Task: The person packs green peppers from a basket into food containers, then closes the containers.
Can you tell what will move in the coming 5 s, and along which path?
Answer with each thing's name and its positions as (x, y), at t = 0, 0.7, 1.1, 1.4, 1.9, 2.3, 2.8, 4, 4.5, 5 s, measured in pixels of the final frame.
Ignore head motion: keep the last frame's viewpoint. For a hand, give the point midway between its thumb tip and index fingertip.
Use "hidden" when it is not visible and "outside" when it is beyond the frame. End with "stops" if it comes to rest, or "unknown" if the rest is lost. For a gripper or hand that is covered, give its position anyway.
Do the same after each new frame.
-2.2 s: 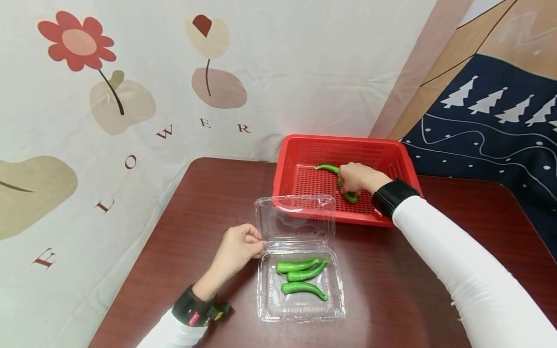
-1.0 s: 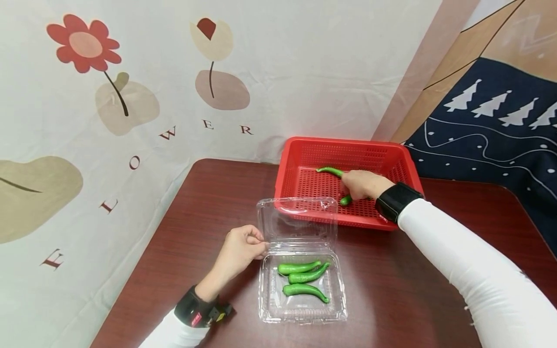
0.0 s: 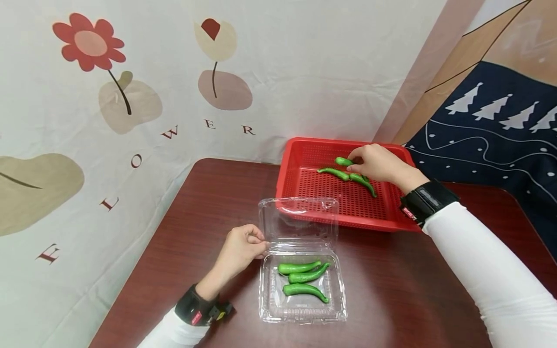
green pepper: (351, 162) (352, 159) (348, 165) (344, 175) (341, 188) (335, 198) (320, 224) (300, 288) (301, 300) (301, 300)
right hand: (350, 168) (353, 165) (348, 171) (345, 182) (341, 195) (333, 205) (318, 232) (303, 296) (308, 307) (312, 308)

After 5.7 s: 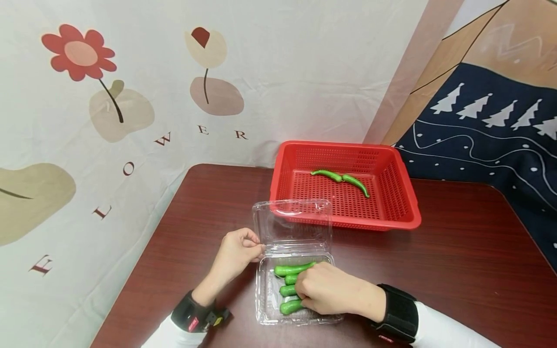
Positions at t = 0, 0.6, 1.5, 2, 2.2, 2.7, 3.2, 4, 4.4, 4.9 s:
green pepper: (358, 183) (358, 183) (358, 183) (358, 183) (358, 183) (358, 183) (356, 181) (360, 178) (358, 172) (350, 163)
right hand: (309, 306) (301, 263) (321, 171) (333, 150) (335, 153) (345, 172) (353, 185) (357, 181) (355, 176) (348, 164)

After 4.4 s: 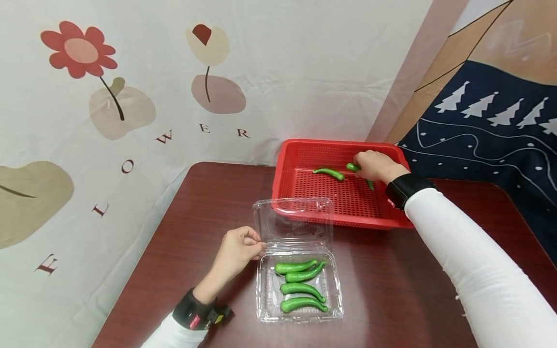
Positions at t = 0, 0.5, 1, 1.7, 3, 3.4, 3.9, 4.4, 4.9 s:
green pepper: (362, 172) (355, 163) (350, 159) (345, 164) (312, 230) (302, 259) (296, 285) (298, 295) (297, 296)
right hand: (358, 175) (351, 163) (348, 160) (343, 166) (309, 236) (298, 263) (295, 293) (299, 304) (299, 305)

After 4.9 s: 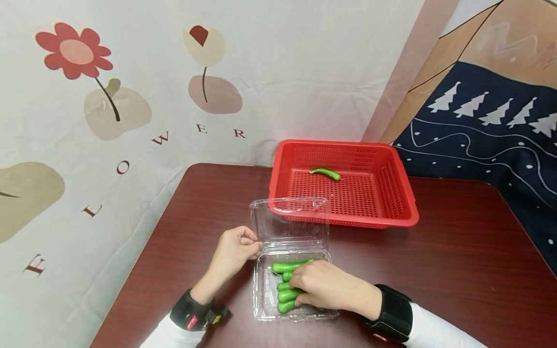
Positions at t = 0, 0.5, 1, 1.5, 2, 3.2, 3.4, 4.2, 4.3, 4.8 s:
green pepper: (326, 172) (326, 172) (326, 172) (326, 172) (326, 172) (326, 172) (326, 172) (325, 172) (328, 174) (336, 179)
right hand: (297, 303) (297, 300) (294, 280) (303, 236) (315, 182) (321, 160) (327, 166) (338, 179) (342, 180) (347, 184)

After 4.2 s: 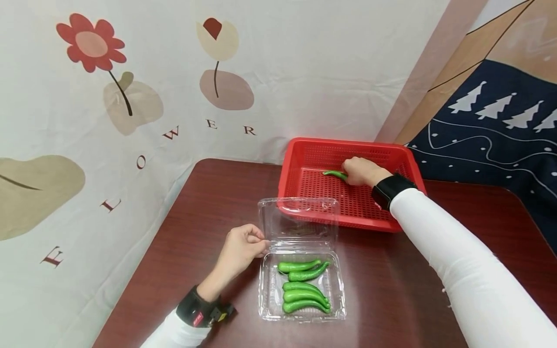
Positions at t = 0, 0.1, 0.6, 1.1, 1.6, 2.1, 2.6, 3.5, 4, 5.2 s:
green pepper: (338, 174) (341, 176) (349, 181) (349, 179) (353, 188) (353, 181) (350, 170) (353, 169) (351, 185) (314, 261)
right hand: (350, 181) (353, 182) (359, 186) (356, 185) (358, 188) (357, 187) (353, 176) (353, 175) (350, 190) (314, 266)

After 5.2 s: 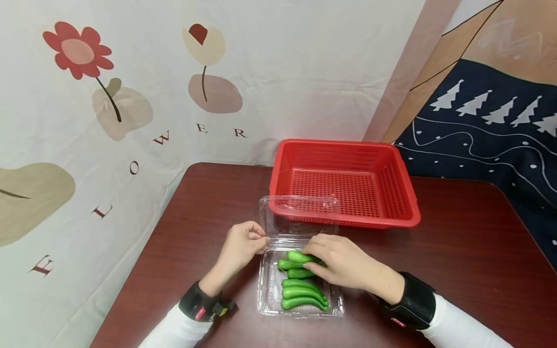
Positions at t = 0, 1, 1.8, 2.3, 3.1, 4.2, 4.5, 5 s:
green pepper: (305, 258) (309, 278) (323, 273) stops
clear plastic clamshell container: (300, 259) (310, 259) (317, 259) (322, 258) (324, 258) (324, 268) stops
left hand: (268, 242) (277, 240) (285, 239) (289, 239) (292, 237) (290, 244) stops
right hand: (305, 263) (310, 284) (359, 219) (362, 208) (370, 210) (377, 242) (377, 260) (374, 283)

